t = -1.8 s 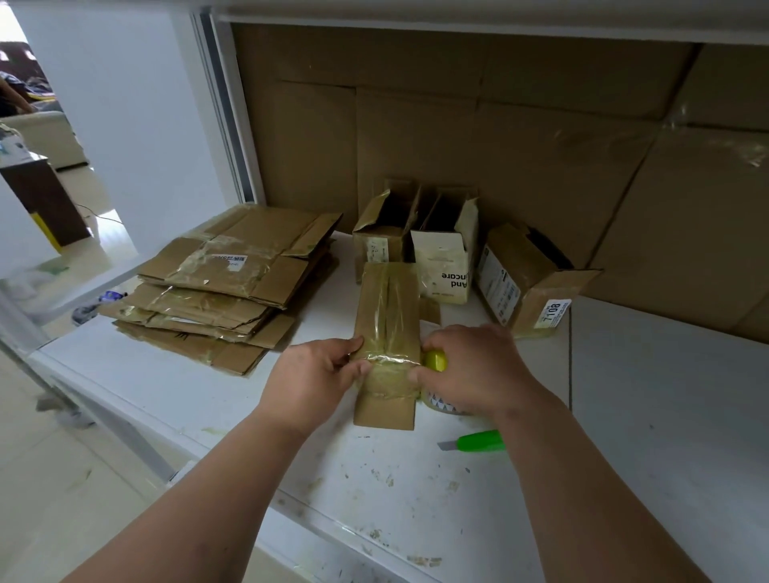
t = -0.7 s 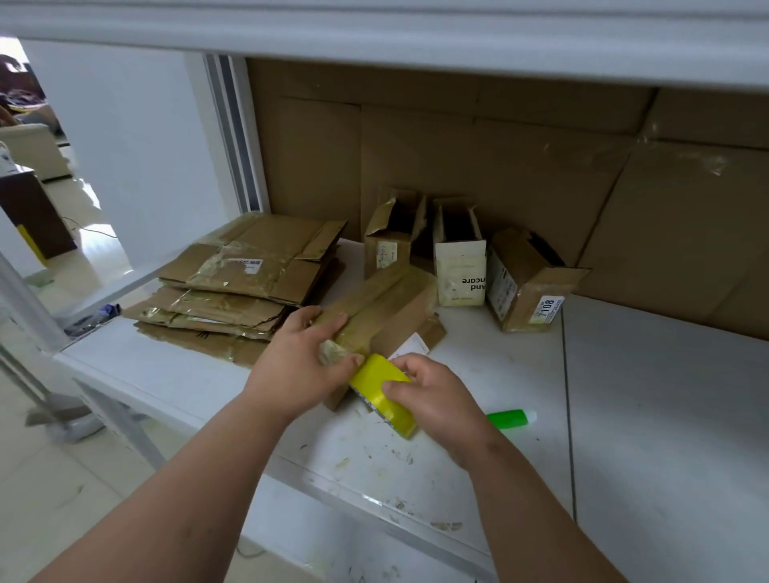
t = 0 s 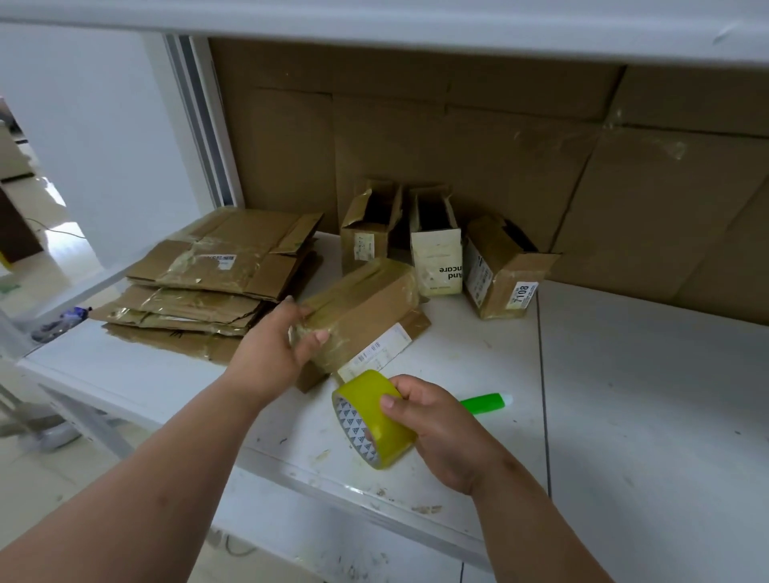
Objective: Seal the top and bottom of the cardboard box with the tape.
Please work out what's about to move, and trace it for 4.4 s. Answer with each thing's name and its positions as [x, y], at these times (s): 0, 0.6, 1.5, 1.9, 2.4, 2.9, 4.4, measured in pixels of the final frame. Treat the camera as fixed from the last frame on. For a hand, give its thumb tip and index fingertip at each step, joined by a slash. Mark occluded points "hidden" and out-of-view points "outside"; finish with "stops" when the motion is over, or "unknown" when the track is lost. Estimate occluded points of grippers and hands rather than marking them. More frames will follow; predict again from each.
small narrow cardboard box: [361, 321] [361, 303] [361, 303] [361, 303] [361, 303] [361, 303] [349, 296]
yellow tape roll: [373, 420] [374, 417] [373, 412] [375, 408] [372, 412] [379, 409] [389, 344]
green utility knife: [482, 404] [482, 404] [389, 341] [358, 338] [382, 330] [410, 358] [428, 372]
left hand: [324, 331]/[312, 310] [347, 370]/[343, 386] [346, 365]/[347, 372] [347, 364]/[346, 369] [347, 367]/[345, 372] [360, 356]/[358, 366] [313, 320]/[317, 301]
right hand: [375, 398]/[366, 401] [429, 384]/[411, 373] [372, 346]/[371, 338] [352, 336]/[344, 338] [390, 327]/[385, 331] [383, 329]/[376, 346] [386, 287]/[388, 303]

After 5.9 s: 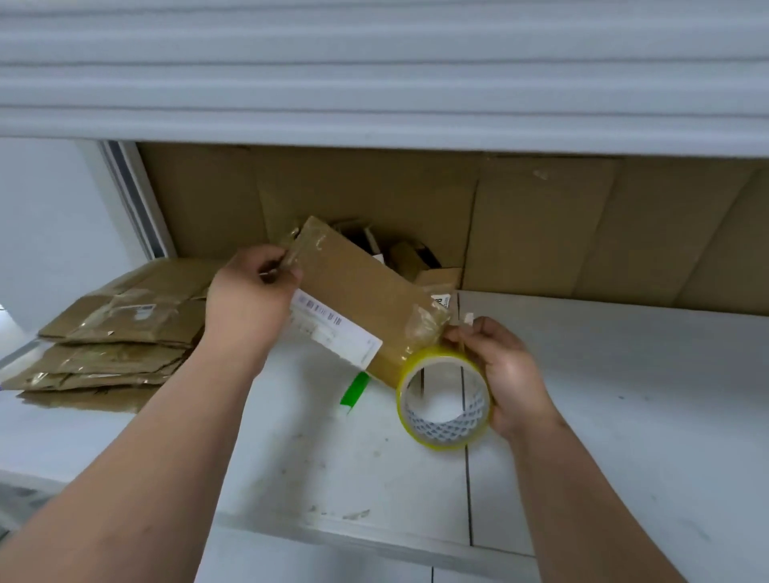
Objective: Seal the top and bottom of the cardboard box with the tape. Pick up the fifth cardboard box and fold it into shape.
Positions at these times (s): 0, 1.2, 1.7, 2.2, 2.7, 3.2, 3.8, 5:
small narrow cardboard box: [358, 301] [526, 346] [507, 301] [481, 322] [472, 282] stops
yellow tape roll: [443, 399] [586, 429] [537, 381] [544, 382] [538, 390] [367, 373] [220, 365] [266, 380]
larger cardboard box with white shipping label: [135, 303] [135, 303] [135, 303] [135, 303] [135, 303] [135, 303] [125, 296] [104, 238]
left hand: [290, 263]/[288, 249] [519, 347]/[502, 313] [516, 353]/[510, 329] [462, 315]/[460, 306] [453, 329]/[445, 298] [284, 334]/[268, 300] [128, 343]/[152, 303] [43, 243]/[34, 220]
right hand: [450, 337]/[459, 341] [597, 392]/[611, 394] [560, 349]/[558, 348] [572, 353]/[573, 354] [531, 348]/[545, 357] [363, 326]/[361, 335] [226, 319]/[224, 334] [271, 327]/[264, 341]

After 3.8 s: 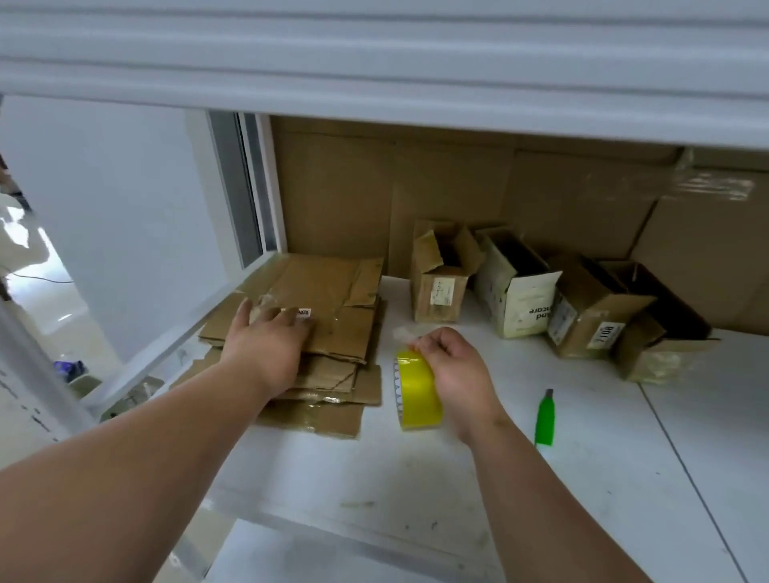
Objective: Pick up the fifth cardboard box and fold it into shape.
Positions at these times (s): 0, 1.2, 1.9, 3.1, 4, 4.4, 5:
yellow tape roll: [417, 389] [509, 421] [764, 555] outside outside outside outside
larger cardboard box with white shipping label: [306, 303] [402, 254] [620, 452] outside outside outside outside
left hand: [296, 353]/[314, 308] [318, 252]/[303, 223] [370, 376]/[418, 363] outside outside outside outside
right hand: [421, 338]/[418, 354] [509, 359]/[504, 375] [749, 452]/outside outside outside outside outside

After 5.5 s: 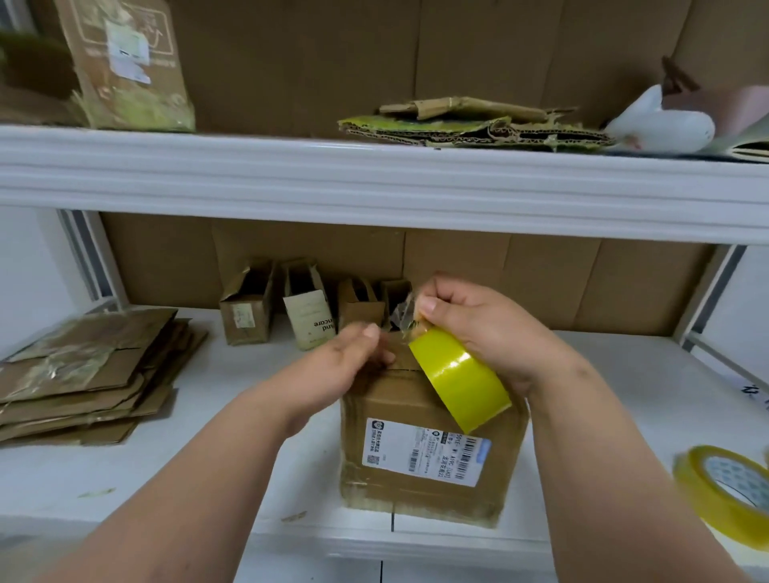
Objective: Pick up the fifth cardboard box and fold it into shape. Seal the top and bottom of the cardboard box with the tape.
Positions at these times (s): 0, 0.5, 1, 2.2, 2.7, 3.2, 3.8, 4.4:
yellow tape roll: [460, 379] [434, 388] [404, 375] [459, 351] [514, 355] [543, 359] [568, 364] [579, 399]
left hand: [386, 321]/[399, 340] [384, 343]/[380, 345] [362, 334]/[355, 348] [323, 334]/[339, 341] [324, 343]/[338, 346] [319, 349]/[335, 349] [320, 352]/[335, 350] [337, 350]/[340, 346]
right hand: [413, 302]/[419, 322] [377, 317]/[381, 335] [386, 427]/[407, 288] [472, 352]/[450, 297] [520, 348]/[515, 298] [528, 338]/[517, 303] [535, 345]/[525, 307] [545, 363]/[530, 353]

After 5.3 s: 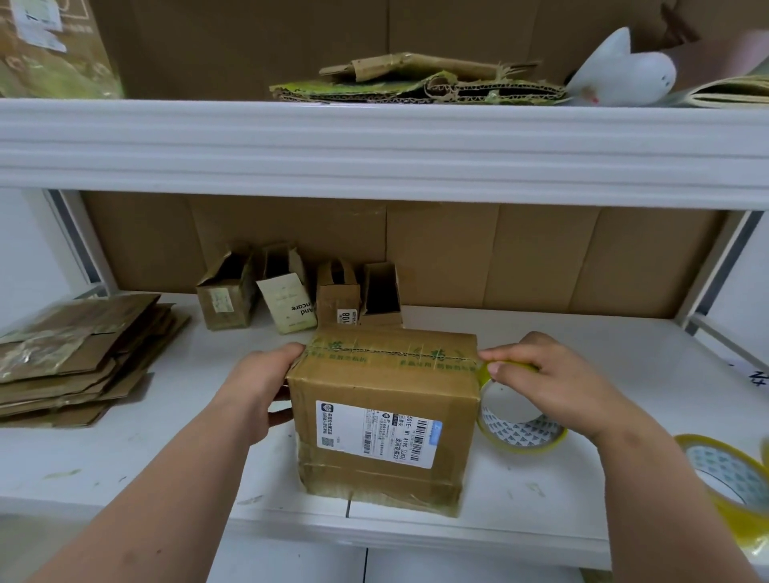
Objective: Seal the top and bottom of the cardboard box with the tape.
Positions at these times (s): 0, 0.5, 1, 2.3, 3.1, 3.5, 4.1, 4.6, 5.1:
yellow tape roll: [521, 406] [521, 409] [506, 413] [398, 442] [363, 437] [343, 447] [339, 436] stops
green utility knife: hidden hidden hidden hidden hidden hidden hidden [266, 382] [245, 365]
larger cardboard box with white shipping label: [384, 417] [383, 417] [378, 416] [338, 397] [332, 374] [333, 360] [333, 347] [339, 339] [339, 339]
left hand: [308, 352]/[316, 365] [297, 341]/[314, 348] [318, 333]/[314, 312] [376, 338]/[358, 316] [340, 357]/[337, 332] [340, 367]/[332, 322] [284, 325]/[282, 297] [276, 406]/[278, 404] [232, 379]/[232, 373]
right hand: [485, 364]/[471, 358] [480, 361]/[466, 358] [481, 357]/[460, 352] [410, 410]/[414, 373] [381, 450]/[366, 442] [347, 446]/[336, 447] [344, 430]/[344, 413] [342, 428]/[329, 396] [342, 409]/[342, 395]

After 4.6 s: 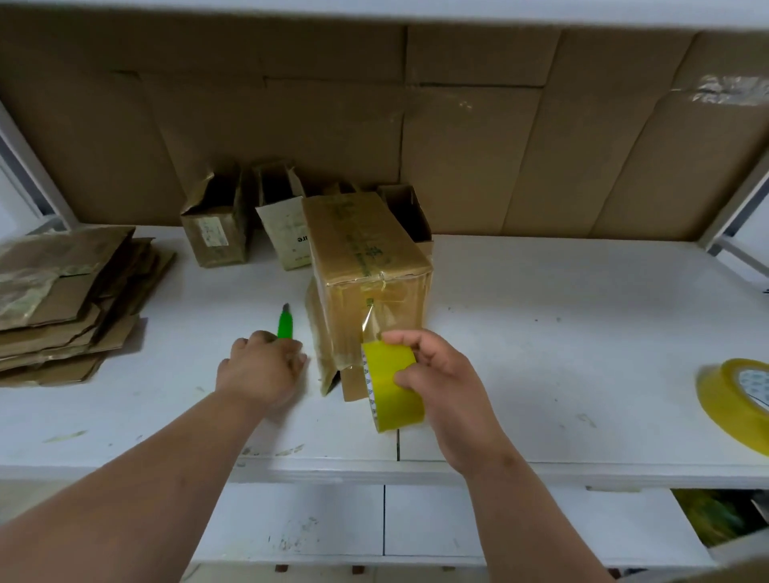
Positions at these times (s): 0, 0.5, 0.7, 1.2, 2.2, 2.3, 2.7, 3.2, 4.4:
yellow tape roll: [392, 383] [393, 385] [392, 387] [401, 401] [408, 380] [408, 379] [412, 380] [404, 374] [396, 385]
green utility knife: [285, 325] [267, 307] [320, 284] [373, 312] [445, 332] [440, 334] [411, 322] [420, 315] hidden
left hand: [299, 349]/[298, 346] [252, 323]/[251, 317] [307, 314]/[300, 315] [350, 343]/[346, 349] [394, 347]/[388, 337] [395, 347]/[389, 335] [400, 347]/[394, 338] [377, 326]/[385, 337] [383, 330]/[393, 338]
right hand: [396, 375]/[378, 339] [392, 354]/[393, 339] [392, 349]/[396, 335] [391, 327]/[375, 337] [448, 329]/[426, 313] [444, 327]/[421, 313] [419, 317]/[407, 310] [425, 308]/[412, 302] [442, 355]/[435, 359]

